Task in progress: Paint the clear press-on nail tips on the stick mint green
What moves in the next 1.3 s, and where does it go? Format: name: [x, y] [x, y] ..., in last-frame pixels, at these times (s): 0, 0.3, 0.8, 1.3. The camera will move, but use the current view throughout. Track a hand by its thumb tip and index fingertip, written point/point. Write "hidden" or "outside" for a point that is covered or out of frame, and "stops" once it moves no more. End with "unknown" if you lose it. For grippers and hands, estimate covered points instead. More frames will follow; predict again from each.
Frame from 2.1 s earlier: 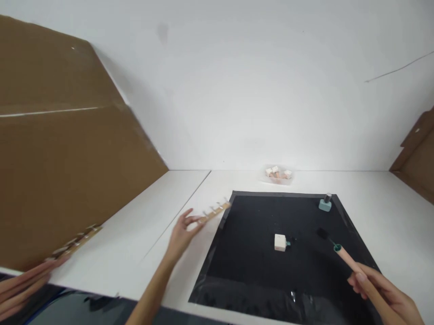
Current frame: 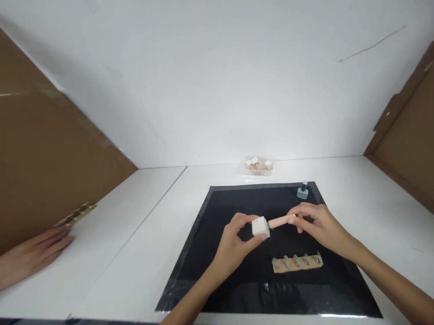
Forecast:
pink nail polish brush cap: [281, 221] [283, 221] [289, 230] [293, 225]
white square nail polish bottle: [260, 227] [261, 229] [265, 234] [269, 225]
left hand: [261, 234]/[261, 223] [261, 234]/[261, 224] [267, 242]/[266, 229] [272, 232]/[271, 219]
right hand: [288, 217]/[285, 224] [292, 214]/[291, 226] [296, 220]/[296, 231] [297, 213]/[293, 220]

